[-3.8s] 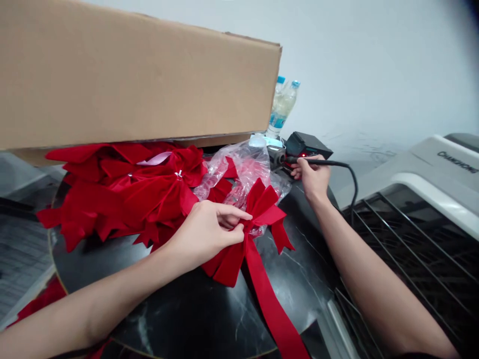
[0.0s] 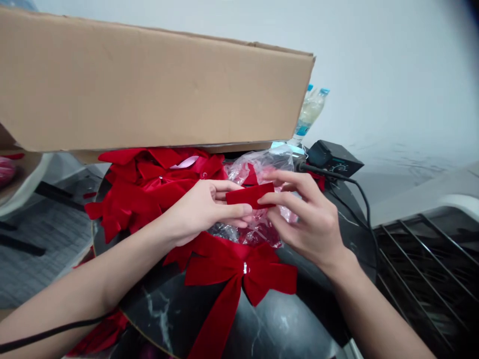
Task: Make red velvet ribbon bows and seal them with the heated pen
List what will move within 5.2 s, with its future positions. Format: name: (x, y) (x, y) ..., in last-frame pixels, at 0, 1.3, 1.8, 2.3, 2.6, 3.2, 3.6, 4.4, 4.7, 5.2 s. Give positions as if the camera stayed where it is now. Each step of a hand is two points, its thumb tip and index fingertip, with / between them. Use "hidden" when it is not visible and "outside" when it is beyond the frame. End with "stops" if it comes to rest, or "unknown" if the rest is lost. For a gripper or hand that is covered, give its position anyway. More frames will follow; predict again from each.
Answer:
red velvet bow with wire tie: (243, 269) (243, 269) (243, 269) (254, 270) (269, 265) (283, 273) (272, 250) (270, 251) (271, 255) (276, 254)
short red velvet strip: (250, 195) (256, 207) (257, 216) (317, 308) (288, 300) (348, 301) (303, 258) (276, 241) (278, 244) (277, 245)
left hand: (258, 205)/(256, 199) (252, 212)/(256, 200) (252, 214)/(254, 201) (256, 278)/(253, 266) (270, 279)/(266, 259) (290, 252)/(278, 260) (281, 234)/(269, 240) (276, 239)/(273, 236) (281, 253)/(276, 245) (272, 248)/(271, 238)
right hand: (276, 205)/(264, 199) (264, 211)/(262, 193) (261, 217)/(258, 217) (315, 323)/(311, 320) (296, 311)/(299, 318) (352, 307)/(345, 304) (317, 270)/(311, 270) (282, 255)/(276, 255) (282, 256)/(278, 258) (282, 263)/(286, 265)

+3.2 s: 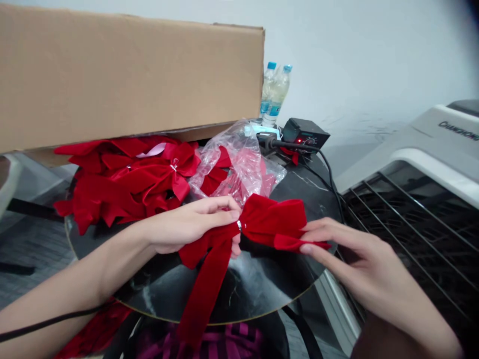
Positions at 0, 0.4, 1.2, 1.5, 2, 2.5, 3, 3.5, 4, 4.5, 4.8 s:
red velvet bow with wire tie: (238, 227) (232, 213) (231, 214) (232, 217) (237, 216) (237, 216) (237, 215) (237, 216) (234, 218) stops
short red velvet strip: (299, 243) (258, 214) (238, 206) (239, 208) (239, 209) (240, 209) (240, 207) (240, 208) (238, 209) stops
left hand: (245, 209)/(237, 220) (240, 199)/(232, 206) (235, 202)/(235, 202) (241, 214)/(236, 208) (235, 213)/(234, 204) (234, 212)/(235, 204) (235, 207)/(234, 201) (235, 206)/(232, 200) (233, 206)/(231, 202) (232, 203)/(228, 202) (234, 208)/(226, 198)
right hand: (302, 247)/(297, 246) (268, 220)/(265, 222) (243, 216)/(241, 218) (244, 217)/(242, 221) (245, 223)/(246, 224) (245, 221)/(248, 223) (246, 217)/(248, 225) (247, 219)/(249, 228) (244, 220)/(247, 229) (241, 221)/(243, 227) (240, 218)/(243, 225)

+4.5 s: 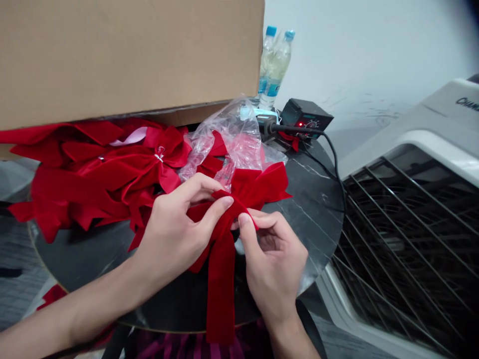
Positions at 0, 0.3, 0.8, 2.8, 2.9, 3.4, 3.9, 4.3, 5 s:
red velvet bow with wire tie: (231, 216) (232, 215) (239, 217) (237, 220) (236, 218) (239, 215) (240, 237) (239, 242) (236, 227)
left hand: (231, 199)/(226, 198) (233, 205)/(224, 193) (234, 209)/(221, 197) (243, 226)/(234, 214) (243, 218)/(234, 212) (240, 220)/(239, 208) (243, 239)/(243, 210) (240, 248)/(245, 210) (241, 223)/(235, 207)
right hand: (242, 219)/(245, 226) (241, 215)/(244, 223) (248, 221)/(256, 232) (250, 310)/(229, 295) (254, 329)/(229, 312) (252, 238)/(250, 227) (262, 234)/(241, 232) (260, 245)/(244, 239) (264, 253)/(245, 246)

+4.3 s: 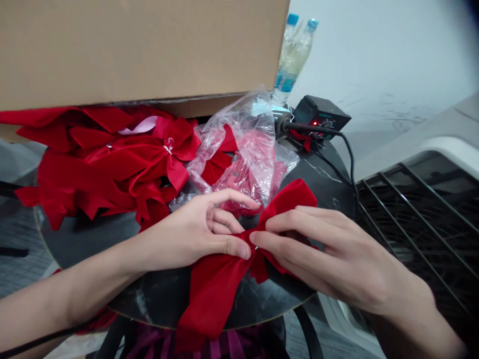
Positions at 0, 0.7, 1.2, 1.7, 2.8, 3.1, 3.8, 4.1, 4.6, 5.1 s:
red velvet bow with wire tie: (251, 244) (248, 228) (246, 238) (243, 239) (244, 220) (245, 222) (242, 230) (238, 236) (240, 239) (235, 235)
left hand: (252, 251)/(257, 210) (254, 224)/(247, 206) (253, 238)/(238, 210) (249, 242)/(244, 211) (242, 217)/(231, 197) (244, 218)/(235, 198) (250, 226)/(231, 202) (244, 241)/(229, 204) (246, 246)/(241, 201) (241, 245)/(241, 235)
right hand: (276, 249)/(256, 241) (279, 258)/(257, 249) (264, 250)/(251, 245) (254, 234)/(248, 233) (263, 244)/(251, 232) (266, 252)/(254, 244) (267, 249)/(244, 242) (255, 239)/(240, 236) (246, 231)/(239, 234) (249, 228)/(236, 232)

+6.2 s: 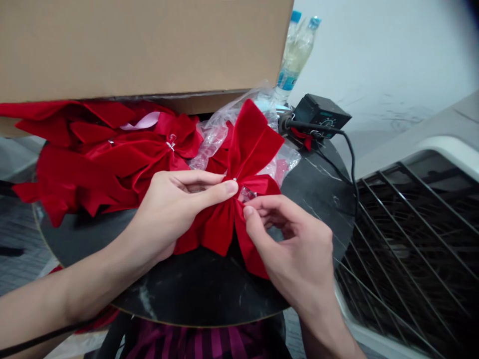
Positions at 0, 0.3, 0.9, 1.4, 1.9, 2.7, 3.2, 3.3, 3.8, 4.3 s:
red velvet bow with wire tie: (237, 190) (242, 195) (238, 187) (240, 189) (246, 197) (237, 214) (240, 196) (237, 194) stops
left hand: (238, 194)/(235, 180) (239, 200)/(240, 185) (240, 190)/(231, 176) (243, 186)/(233, 176) (249, 200)/(242, 189) (240, 217)/(239, 218) (242, 199)/(236, 188) (239, 196)/(233, 185) stops
right hand: (247, 211)/(243, 211) (252, 210)/(246, 204) (245, 210)/(239, 207) (242, 212)/(233, 230) (257, 213)/(268, 186) (279, 221)/(290, 215) (242, 227)/(238, 219) (240, 218)/(233, 221) (247, 214)/(238, 204) (243, 210)/(239, 201)

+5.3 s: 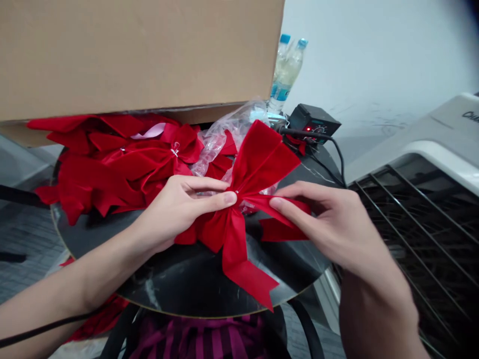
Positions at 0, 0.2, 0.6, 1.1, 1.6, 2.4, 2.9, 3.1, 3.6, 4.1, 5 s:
red velvet bow with wire tie: (237, 199) (242, 205) (244, 208) (244, 203) (243, 203) (239, 210) (235, 213) stops
black corded heated pen: (296, 133) (296, 133) (296, 133) (299, 132) (313, 130) (307, 161) (296, 214) (291, 220) (290, 220) (285, 219) (278, 223)
left hand: (240, 204)/(235, 187) (244, 211)/(240, 191) (244, 214)/(236, 205) (243, 203)/(246, 201) (243, 205)/(244, 201) (235, 208)/(240, 200) (234, 214)/(243, 205) stops
right hand: (272, 200)/(268, 201) (293, 207)/(294, 215) (317, 174)/(316, 179) (282, 132)/(291, 126) (310, 126)/(310, 127) unknown

